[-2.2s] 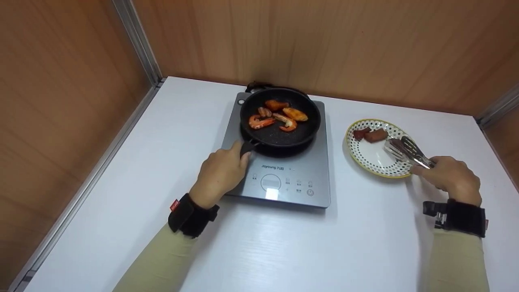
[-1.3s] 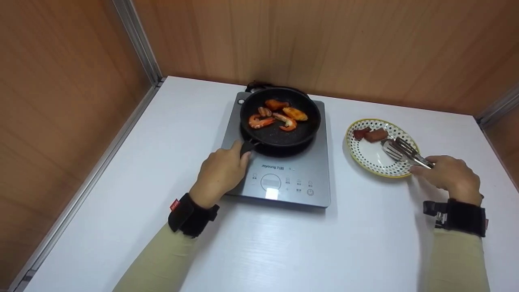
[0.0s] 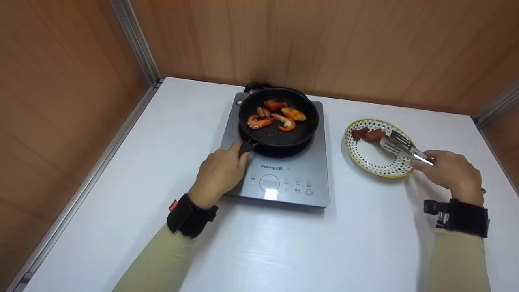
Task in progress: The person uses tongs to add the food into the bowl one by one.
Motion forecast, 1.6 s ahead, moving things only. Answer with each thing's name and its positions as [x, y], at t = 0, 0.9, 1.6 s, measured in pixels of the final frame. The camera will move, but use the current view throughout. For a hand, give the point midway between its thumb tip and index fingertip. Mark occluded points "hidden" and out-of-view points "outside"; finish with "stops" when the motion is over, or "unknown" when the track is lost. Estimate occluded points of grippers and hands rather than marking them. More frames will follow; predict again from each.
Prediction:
metal tongs: [414, 153] [402, 139] hidden
oval brown steak piece: [387, 144] [368, 125] hidden
right hand: [414, 156] [397, 146] unknown

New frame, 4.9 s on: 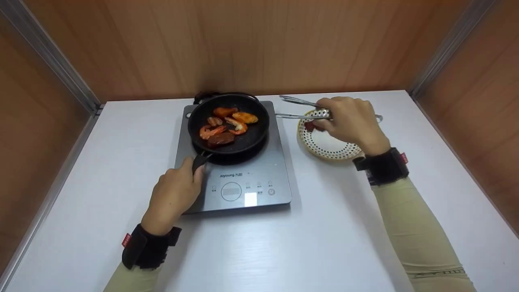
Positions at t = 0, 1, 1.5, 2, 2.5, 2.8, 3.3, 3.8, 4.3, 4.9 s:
metal tongs: hidden [360, 120] [357, 122] [357, 123] [354, 127] [356, 128] [358, 131] [362, 131] [363, 131] [351, 124]
rectangular brown meat piece: hidden [325, 124] [325, 124] [325, 124] [324, 125] [324, 125] [325, 124] [325, 124] [326, 122] [310, 114]

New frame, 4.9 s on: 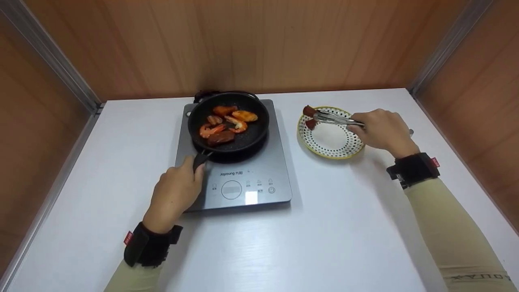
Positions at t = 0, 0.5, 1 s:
metal tongs: [351, 122] [314, 113] [289, 113]
rectangular brown meat piece: [311, 112] [271, 108] [252, 122]
right hand: [348, 128] [314, 119] [293, 115]

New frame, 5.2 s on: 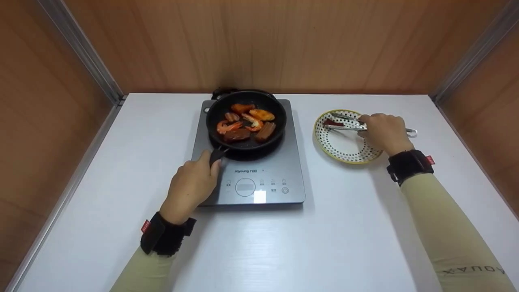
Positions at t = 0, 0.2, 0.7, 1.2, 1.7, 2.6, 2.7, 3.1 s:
metal tongs: [362, 125] [362, 126] [362, 131] [363, 133] [364, 132] [322, 120] [314, 121] [287, 130]
small dark red meat piece: [332, 123] [332, 123] [333, 123] [333, 124] [334, 124] [283, 112] [275, 116] [251, 131]
right hand: [357, 129] [359, 132] [359, 133] [358, 135] [360, 136] [319, 125] [312, 127] [287, 135]

